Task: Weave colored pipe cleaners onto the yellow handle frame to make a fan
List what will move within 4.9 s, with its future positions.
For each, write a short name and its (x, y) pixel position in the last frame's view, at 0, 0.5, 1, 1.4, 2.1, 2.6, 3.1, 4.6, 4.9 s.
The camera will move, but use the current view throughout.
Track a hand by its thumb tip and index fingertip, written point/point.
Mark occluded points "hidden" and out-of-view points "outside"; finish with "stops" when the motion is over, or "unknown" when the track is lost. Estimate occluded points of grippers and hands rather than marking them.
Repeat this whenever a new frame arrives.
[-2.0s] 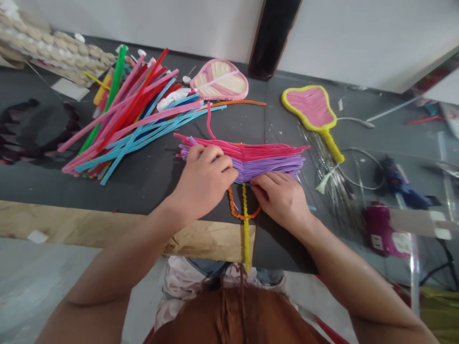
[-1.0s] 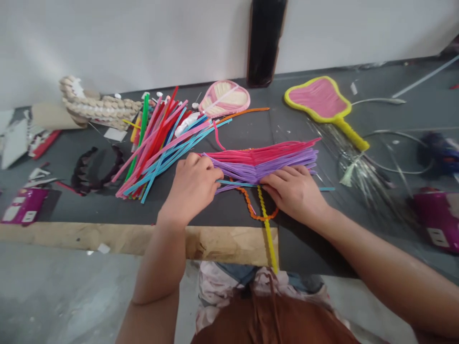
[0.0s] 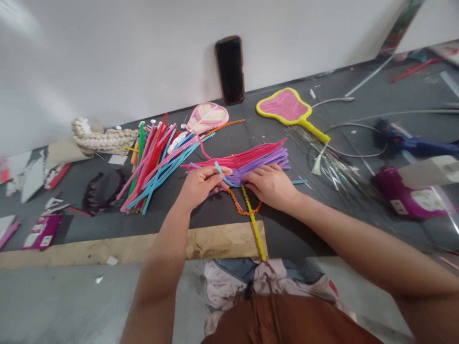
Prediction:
light blue pipe cleaner: (240, 184) (238, 185) (241, 184) (244, 181) (258, 180) (253, 182) (249, 180) stops
left hand: (228, 175)/(230, 170) (227, 183)/(237, 182) (233, 182)/(239, 185) (233, 182)/(239, 184) (235, 182)/(237, 187) (236, 184)/(240, 186) stops
right hand: (248, 183)/(246, 182) (248, 183)/(246, 182) (248, 182)/(248, 182) (249, 181)/(248, 179) (285, 173)/(289, 172) (254, 184)/(253, 184) (249, 181)/(249, 182) (243, 181)/(245, 183) (244, 181)/(244, 182)

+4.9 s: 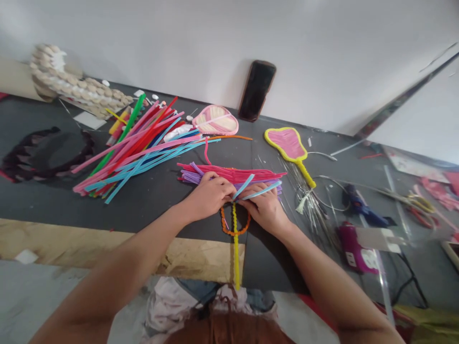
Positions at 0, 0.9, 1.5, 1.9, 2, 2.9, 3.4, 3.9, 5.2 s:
left hand: (229, 196)/(232, 199) (233, 196)/(235, 199) (233, 195)/(235, 197) (237, 197)/(235, 198) (237, 197)/(235, 199) (230, 196)/(231, 198) (229, 200)/(228, 205) (228, 199)/(230, 203) (214, 174)/(218, 150)
right hand: (239, 199)/(238, 199) (239, 198)/(237, 198) (238, 196)/(238, 198) (239, 196)/(239, 199) (241, 196)/(238, 198) (253, 195)/(251, 199) (254, 194)/(253, 198) (270, 197)/(264, 193) (244, 201)/(236, 204)

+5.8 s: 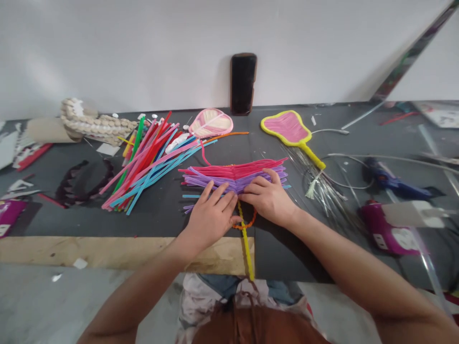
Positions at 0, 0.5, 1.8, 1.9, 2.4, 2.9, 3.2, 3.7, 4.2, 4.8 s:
light blue pipe cleaner: (237, 196) (237, 196) (244, 196) (240, 195) (236, 195) (237, 196) (194, 195) stops
right hand: (247, 195)/(240, 198) (248, 195)/(242, 198) (267, 184)/(259, 185) (251, 193)/(247, 192) (242, 195)/(241, 197) stops

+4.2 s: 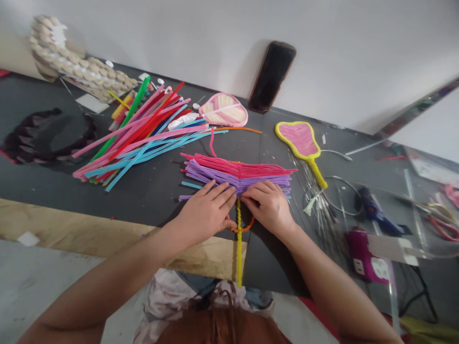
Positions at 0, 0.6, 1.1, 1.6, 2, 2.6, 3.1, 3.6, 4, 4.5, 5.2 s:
light blue pipe cleaner: (191, 185) (191, 186) (192, 187) (244, 196) (191, 186) (228, 197) (237, 196) (231, 194) (230, 197) (251, 199) (251, 199)
light blue pipe cleaner: hidden hidden hidden hidden hidden hidden hidden hidden hidden (166, 140) outside
pipe cleaner fan with yellow handle: (239, 183) (239, 184) (240, 184) (240, 185) (240, 184) (241, 187) (243, 184) (240, 182) (238, 187) (245, 197) (245, 197)
left hand: (235, 222)/(236, 197) (234, 223)/(236, 199) (236, 227)/(235, 199) (238, 227)/(238, 199) (235, 225)/(237, 196) (205, 220)/(213, 188) (229, 216)/(234, 188) (231, 216)/(227, 177) (195, 169)/(197, 159) (150, 152)/(153, 158) outside/(34, 45)
right hand: (243, 196)/(242, 198) (244, 195)/(241, 196) (249, 197)/(243, 199) (260, 190)/(252, 183) (234, 225)/(235, 188) (232, 222)/(233, 189) (231, 222)/(232, 188) (230, 223)/(232, 190) (230, 223)/(232, 192) (264, 199)/(251, 181) (277, 201)/(263, 186)

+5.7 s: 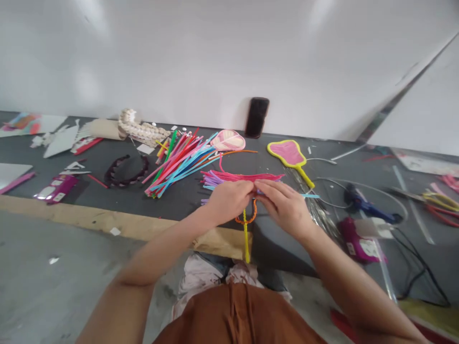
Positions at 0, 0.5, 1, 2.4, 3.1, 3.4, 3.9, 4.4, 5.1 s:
light blue pipe cleaner: (260, 194) (275, 202) (285, 205) (265, 201) (243, 200) (241, 200) (242, 200) (241, 198) (236, 197)
left hand: (251, 191)/(251, 192) (237, 201)/(237, 204) (238, 201)/(238, 202) (235, 199)/(233, 201) (215, 188)/(217, 190) (206, 187)/(208, 188) (237, 198)/(239, 197) (229, 194)/(234, 189) (214, 190)/(215, 193)
right hand: (261, 196)/(251, 188) (283, 202)/(279, 205) (296, 203)/(292, 208) (246, 221)/(242, 214) (246, 221)/(242, 213) (251, 208)/(249, 207) (248, 200)/(250, 204) stops

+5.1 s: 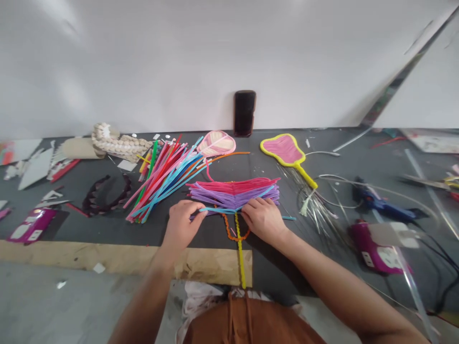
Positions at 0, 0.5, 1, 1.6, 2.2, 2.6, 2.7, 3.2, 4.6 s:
left hand: (204, 209)/(206, 210) (220, 212)/(224, 207) (227, 210)/(233, 209) (230, 210)/(234, 210) stops
right hand: (243, 211)/(246, 214) (242, 211)/(245, 213) (242, 210)/(246, 214) (241, 209)/(245, 213) (240, 209)/(244, 213) (252, 202)/(251, 204) (275, 200)/(270, 202) (270, 224)/(266, 215) (241, 209)/(243, 210)

